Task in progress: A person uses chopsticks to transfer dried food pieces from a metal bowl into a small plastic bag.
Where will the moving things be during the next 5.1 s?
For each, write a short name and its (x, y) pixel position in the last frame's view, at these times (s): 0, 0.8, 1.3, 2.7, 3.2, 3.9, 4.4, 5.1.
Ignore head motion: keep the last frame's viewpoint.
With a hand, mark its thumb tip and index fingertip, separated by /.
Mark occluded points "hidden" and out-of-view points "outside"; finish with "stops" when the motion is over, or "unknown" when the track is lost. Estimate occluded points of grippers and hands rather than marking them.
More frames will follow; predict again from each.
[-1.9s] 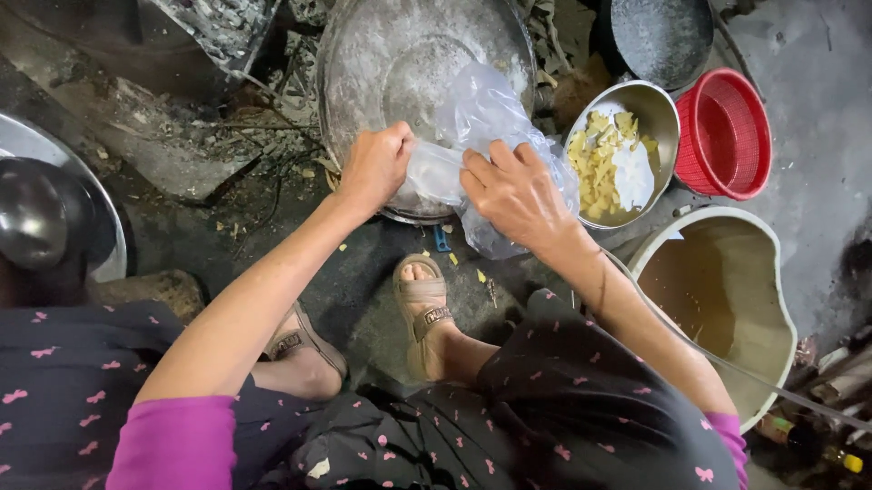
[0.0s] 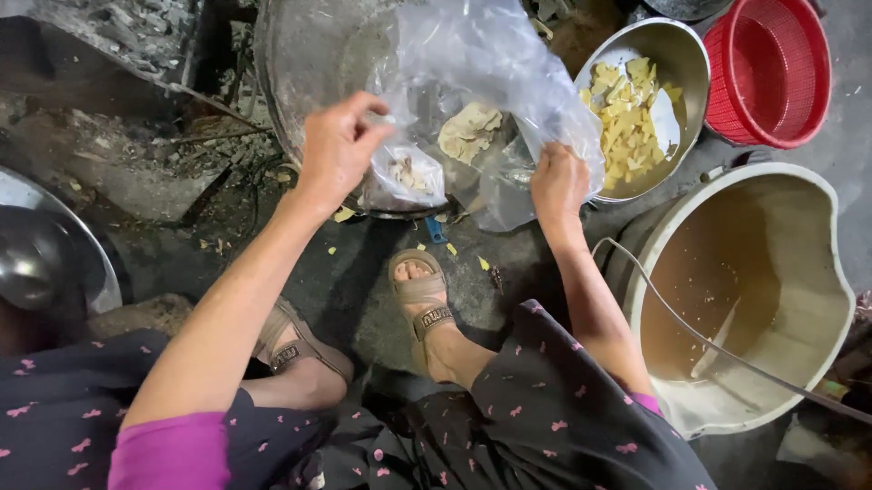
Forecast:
small plastic bag of dried food pieces: (407, 174) (440, 203) (399, 171) (207, 202) (224, 161) (275, 180) stops
left hand: (390, 130)/(394, 121) (421, 181)/(434, 174) (343, 145)/(355, 133) (161, 191)/(143, 189) (195, 173)/(178, 177) (260, 198)/(250, 201) (239, 190)/(210, 199) (444, 149)/(406, 153)
right hand: (548, 153)/(540, 151) (507, 169)/(508, 166) (504, 169)/(504, 170) (495, 169)/(498, 168) (493, 174)/(494, 172) (494, 177)/(495, 174) (524, 169)/(524, 168) (523, 174)/(522, 167)

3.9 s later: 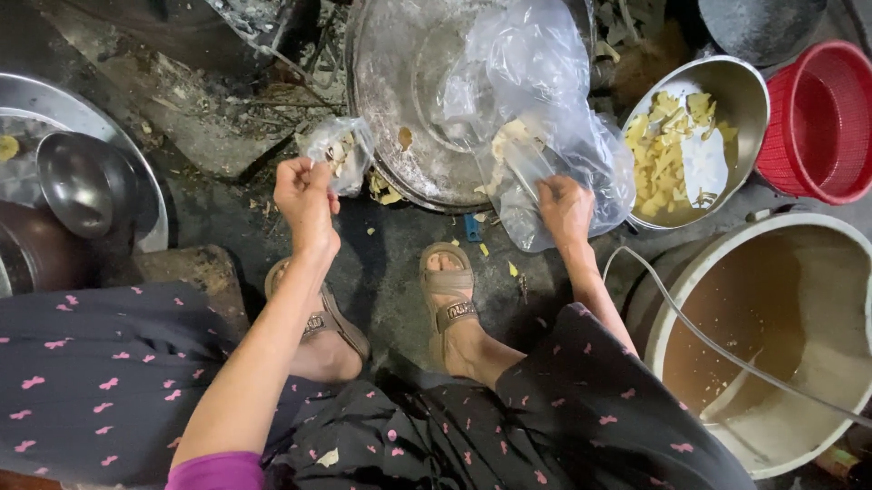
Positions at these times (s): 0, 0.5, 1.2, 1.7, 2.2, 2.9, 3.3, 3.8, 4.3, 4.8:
large clear plastic bag: (548, 116) (552, 115) (547, 107) (545, 109) (544, 114) (549, 119) (559, 110) (533, 111) stops
left hand: (324, 166)/(315, 167) (311, 154)/(283, 157) (495, 153)/(457, 151) (472, 144)/(472, 143) (506, 138)/(503, 146) (519, 132)/(516, 141) (532, 121)/(518, 122) (489, 163)/(484, 164) (489, 188)/(490, 179) (485, 176)/(487, 175)
right hand: (539, 187)/(541, 184) (570, 184)/(569, 184) (568, 189)/(568, 182) (558, 192)/(561, 188) (547, 200)/(546, 196) (536, 197)/(537, 205) (543, 203)/(540, 185) (545, 208)/(539, 196) (537, 216)/(522, 202) (537, 215)/(522, 196)

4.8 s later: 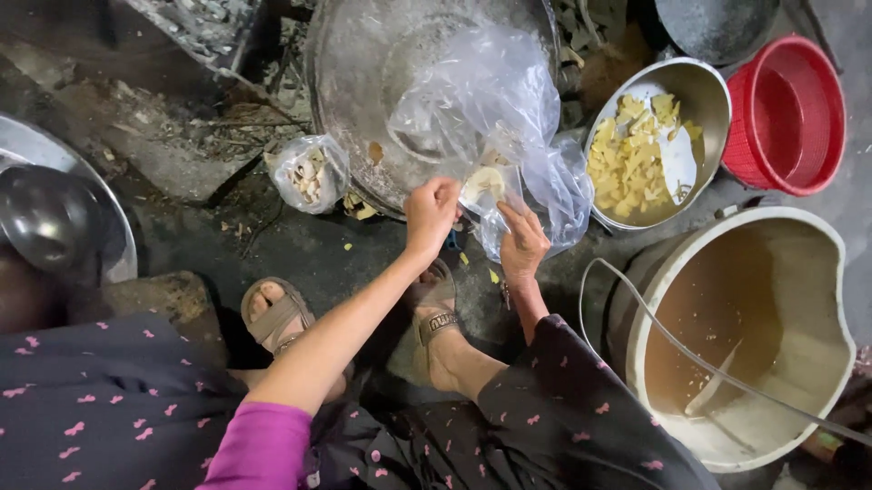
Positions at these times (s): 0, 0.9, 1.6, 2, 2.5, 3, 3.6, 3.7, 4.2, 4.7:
large clear plastic bag: (493, 122) (493, 122) (493, 122) (493, 122) (493, 122) (516, 124) (508, 128) (500, 126) (487, 136) (518, 113)
small clear zip pouch: (486, 189) (357, 157) (314, 171) (312, 165) (473, 191) (512, 197) hidden hidden hidden hidden
left hand: (459, 189)/(461, 187) (300, 155)/(304, 158) (289, 154)/(291, 160) (289, 152)/(293, 159) (361, 133)/(349, 109) (494, 166)/(497, 157) (472, 151)/(473, 122) (464, 147)/(465, 123) (438, 196)/(456, 171) (477, 145)/(487, 120)
right hand: (514, 223)/(497, 206) (399, 176)/(377, 172) (316, 165)/(327, 177) (331, 167)/(337, 178) (505, 207)/(493, 196) (530, 190)/(531, 183) (564, 181)/(565, 168) (562, 180)/(559, 172) (549, 186)/(547, 170) (558, 157)/(572, 153)

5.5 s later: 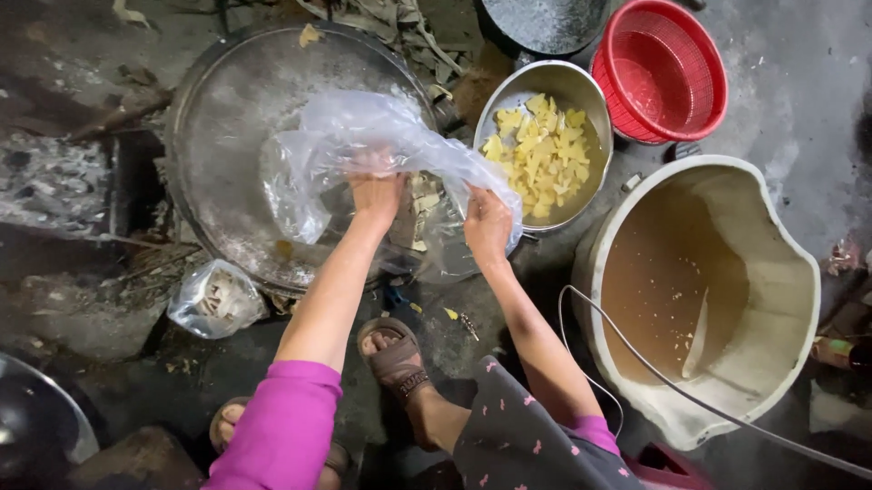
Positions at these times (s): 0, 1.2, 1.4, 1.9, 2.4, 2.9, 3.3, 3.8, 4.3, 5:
large clear plastic bag: (388, 170) (358, 193) (358, 193) (358, 193) (358, 193) (358, 193) (358, 193) (358, 193) (358, 193) (363, 156)
small clear zip pouch: hidden (396, 215) (362, 268) (411, 235) (410, 250) (426, 253) (418, 268) (391, 263) (400, 294) (400, 294)
pair of dark wooden chopsticks: hidden hidden hidden hidden outside outside outside (322, 306) (421, 265) (463, 227)
left hand: (399, 174)/(385, 151) (386, 229)/(392, 221) (366, 279)/(356, 271) (142, 449)/(99, 427) outside outside unknown
right hand: (474, 200)/(463, 188) (411, 237)/(422, 216) (382, 289)/(389, 262) (414, 238)/(420, 216) (401, 259)/(407, 236) (416, 259)/(421, 245) (404, 266)/(401, 250) (395, 278)/(394, 258) (402, 260)/(404, 264) (440, 209)/(434, 225)

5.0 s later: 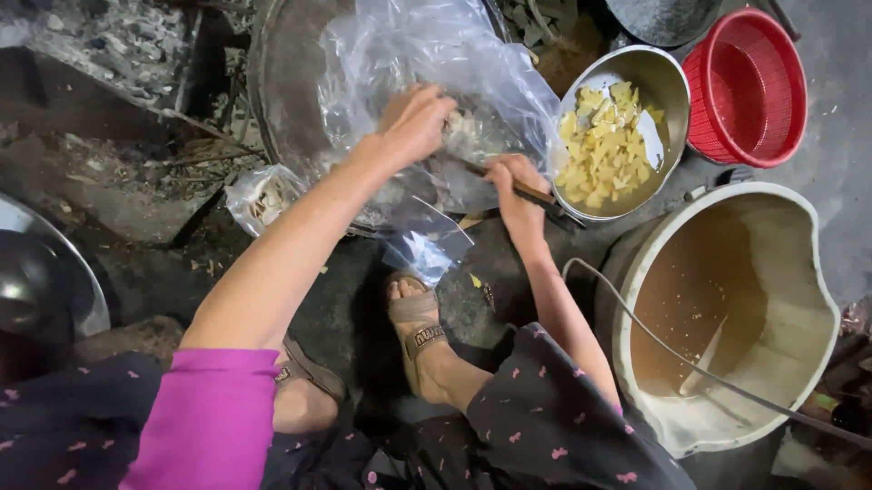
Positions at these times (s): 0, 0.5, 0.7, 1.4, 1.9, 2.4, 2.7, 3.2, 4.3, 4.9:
pair of dark wooden chopsticks: (525, 191) (529, 179) (529, 186) (495, 168) (523, 160) (527, 165) (530, 167) (501, 164) (519, 168) (518, 173)
pale dried food slice: hidden hidden hidden hidden hidden hidden (451, 143) (409, 142) hidden hidden
left hand: (433, 122)/(449, 122) (443, 111)/(459, 94) (418, 133)/(433, 114) (216, 190)/(204, 179) (218, 191)/(211, 183) (266, 199)/(221, 171) (249, 197)/(236, 189) (241, 182)/(239, 185) (238, 193)/(237, 193) (240, 194)/(241, 193)
right hand: (507, 167)/(496, 182) (527, 162)/(516, 156) (508, 156)/(496, 149) (482, 144)/(482, 146) (528, 134)/(514, 146) (528, 139)/(509, 154) (538, 148)/(524, 157) (511, 140)/(496, 157) (513, 145)/(506, 161) (516, 153)/(507, 169)

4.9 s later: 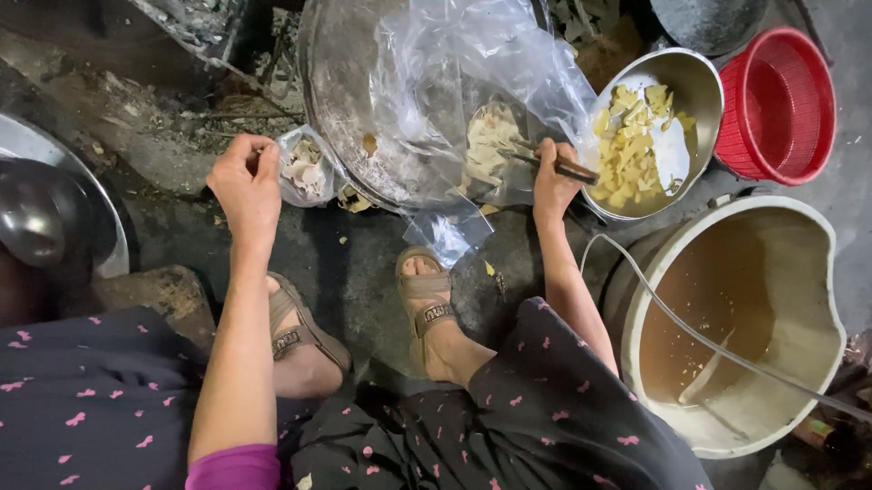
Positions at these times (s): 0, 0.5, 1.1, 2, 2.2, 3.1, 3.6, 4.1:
pair of dark wooden chopsticks: (550, 161) (559, 157) (426, 136) (554, 171) (554, 167) (563, 178) (548, 174) (552, 173)
pale dried food slice: hidden (481, 135) (330, 147) hidden hidden hidden hidden hidden
left hand: (281, 146)/(282, 146) (279, 144)/(280, 145) (276, 144)/(280, 144) (270, 141)/(263, 134) (322, 135)/(323, 138) (453, 164)/(449, 172) (454, 158)/(451, 173) (438, 175)/(448, 169)
right hand: (551, 140)/(540, 155) (563, 137)/(551, 149) (433, 105)/(425, 129) (547, 151)/(538, 166) (551, 143)/(539, 158) (573, 155)/(554, 162) (540, 149)/(529, 154) (554, 148)/(540, 153)

